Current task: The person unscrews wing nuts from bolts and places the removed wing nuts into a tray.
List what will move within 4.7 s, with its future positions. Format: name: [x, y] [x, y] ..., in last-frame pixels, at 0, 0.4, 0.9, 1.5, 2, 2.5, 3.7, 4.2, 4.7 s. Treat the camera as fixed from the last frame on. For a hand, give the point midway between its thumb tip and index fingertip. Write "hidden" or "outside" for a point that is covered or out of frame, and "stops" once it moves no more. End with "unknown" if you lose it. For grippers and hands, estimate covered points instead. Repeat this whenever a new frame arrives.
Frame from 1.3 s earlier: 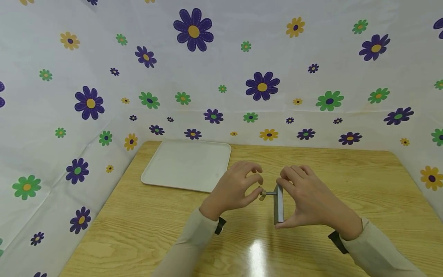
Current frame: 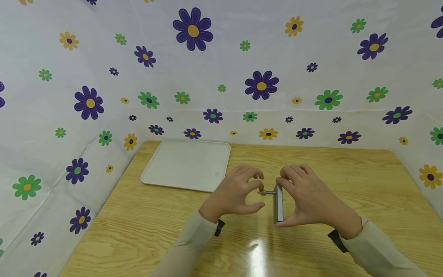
left hand: [253, 193] [252, 188] [252, 180] [253, 190] [253, 186] [251, 181] [251, 182] [249, 184] [249, 186]

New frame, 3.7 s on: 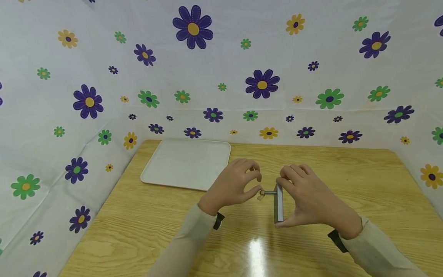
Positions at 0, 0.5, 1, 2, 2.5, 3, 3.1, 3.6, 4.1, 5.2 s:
left hand: [252, 181] [250, 183] [249, 186] [253, 190] stops

